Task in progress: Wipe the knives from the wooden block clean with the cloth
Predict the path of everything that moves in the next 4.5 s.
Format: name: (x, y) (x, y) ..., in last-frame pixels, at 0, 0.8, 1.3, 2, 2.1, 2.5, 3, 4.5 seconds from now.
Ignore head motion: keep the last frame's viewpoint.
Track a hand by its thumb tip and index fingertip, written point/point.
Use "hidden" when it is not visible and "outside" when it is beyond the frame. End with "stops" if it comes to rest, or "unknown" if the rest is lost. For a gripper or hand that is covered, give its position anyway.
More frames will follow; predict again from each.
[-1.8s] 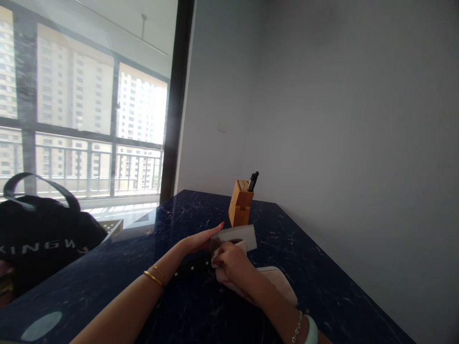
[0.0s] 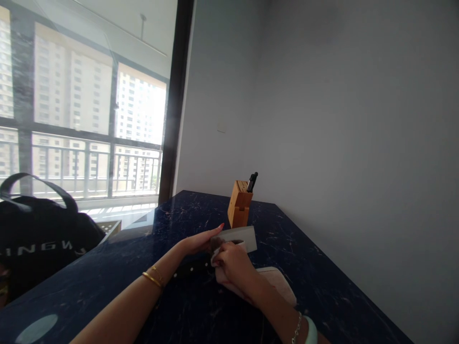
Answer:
steel cleaver with black handle: (227, 238) (227, 238) (223, 238) (218, 239) (218, 238) (215, 231) (219, 224) (223, 199)
white cloth with red pattern: (267, 280) (267, 280) (268, 280) (264, 247) (266, 248) stops
right hand: (218, 259)/(213, 263) (216, 262)/(213, 267) (217, 265)/(214, 268) (247, 255)/(237, 248) (245, 252)/(237, 244) (234, 253)/(226, 255) (205, 260)/(203, 256) (223, 236)/(222, 238)

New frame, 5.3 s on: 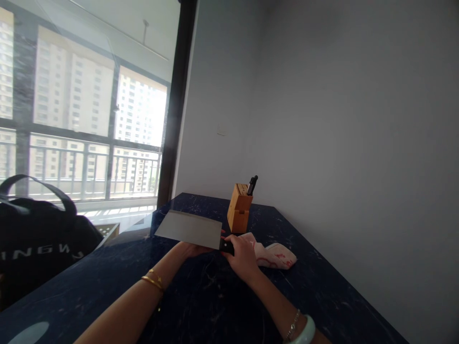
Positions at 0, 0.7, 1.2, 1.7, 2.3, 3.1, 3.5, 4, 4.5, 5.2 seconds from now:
steel cleaver with black handle: (200, 231) (201, 238) (200, 238) (204, 234) (210, 226) (202, 222) (207, 225) (212, 230) (211, 229) (213, 232)
white cloth with red pattern: (265, 253) (265, 253) (265, 253) (265, 253) (265, 253) (273, 256) (275, 257) (275, 265) stops
left hand: (215, 233)/(222, 232) (221, 241)/(230, 247) unknown
right hand: (225, 252)/(225, 244) (233, 244)/(226, 242) (233, 244)/(226, 240) (232, 249)/(229, 240) (243, 241)/(237, 228) (235, 246)/(237, 250) (245, 230)/(246, 235) (235, 241)/(232, 237) (240, 246)/(241, 240) (241, 237)/(239, 239)

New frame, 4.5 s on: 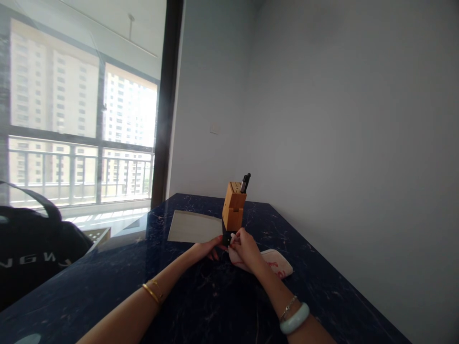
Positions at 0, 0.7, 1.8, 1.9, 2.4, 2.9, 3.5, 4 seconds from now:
steel cleaver with black handle: (205, 228) (207, 232) (207, 234) (207, 233) (207, 234) (207, 235) (210, 238) (210, 238)
white cloth with red pattern: (269, 263) (267, 263) (267, 265) (268, 266) (261, 268) (260, 268) (272, 270) (272, 270)
left hand: (223, 234)/(226, 242) (224, 235)/(229, 246) (224, 238)/(227, 251) (225, 238)/(229, 250) (226, 239)/(231, 252) (225, 238)/(230, 252) (231, 243)/(228, 244) (231, 245)/(231, 245)
right hand: (235, 244)/(236, 238) (235, 235)/(234, 237) (230, 241)/(231, 237) (233, 239)/(233, 237) (246, 239)/(247, 239) (245, 238)/(245, 238) (234, 245)/(234, 239) (234, 242)/(234, 240)

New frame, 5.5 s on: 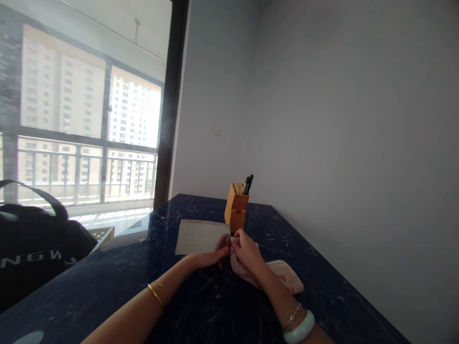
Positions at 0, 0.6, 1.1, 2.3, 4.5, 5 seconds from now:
steel cleaver with black handle: (212, 237) (213, 238) (213, 238) (208, 235) (207, 229) (204, 226)
white cloth with red pattern: (275, 273) (275, 273) (275, 273) (273, 274) hidden (258, 271)
left hand: (233, 247)/(237, 242) (234, 249)/(231, 239) (234, 248)/(230, 241) (232, 233)/(235, 232) (224, 235)/(227, 240) (219, 229)/(224, 236)

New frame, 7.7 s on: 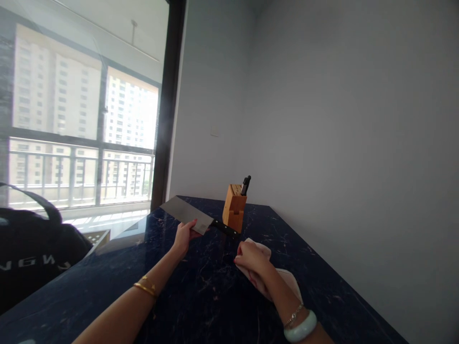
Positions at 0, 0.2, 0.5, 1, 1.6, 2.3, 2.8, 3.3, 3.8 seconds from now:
steel cleaver with black handle: (196, 218) (200, 220) (208, 223) (208, 222) (214, 223) (217, 225) stops
white cloth with red pattern: (262, 278) (264, 278) (263, 273) (257, 271) (249, 269) (248, 267) (247, 267) (248, 268) (252, 270)
left hand: (199, 221)/(198, 216) (203, 222)/(203, 220) (213, 225)/(215, 225) (214, 225)/(216, 226) (220, 230)/(223, 232) (224, 233)/(226, 235) stops
right hand: (237, 256)/(240, 255) (243, 245)/(244, 250) (248, 232)/(244, 236) unknown

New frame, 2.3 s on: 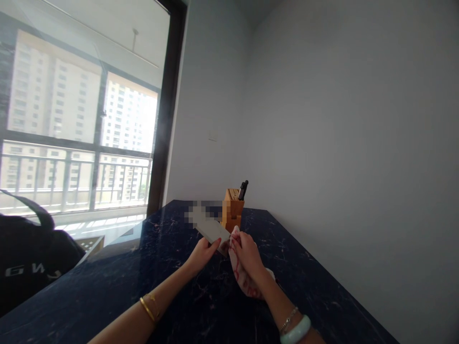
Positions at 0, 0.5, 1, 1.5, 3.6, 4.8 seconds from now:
steel cleaver with black handle: (214, 230) (214, 231) (214, 233) (215, 231) (197, 229) hidden
white cloth with red pattern: (245, 273) (244, 273) (245, 274) (249, 276) (254, 280) hidden
left hand: (221, 238)/(223, 240) (221, 239)/(223, 240) (220, 238)/(223, 240) (222, 239)/(224, 240) (199, 231)/(199, 230) (212, 228)/(221, 232)
right hand: (237, 239)/(234, 240) (236, 241)/(233, 240) (238, 241)/(236, 241) (239, 241)/(236, 240) (244, 248)/(241, 248) unknown

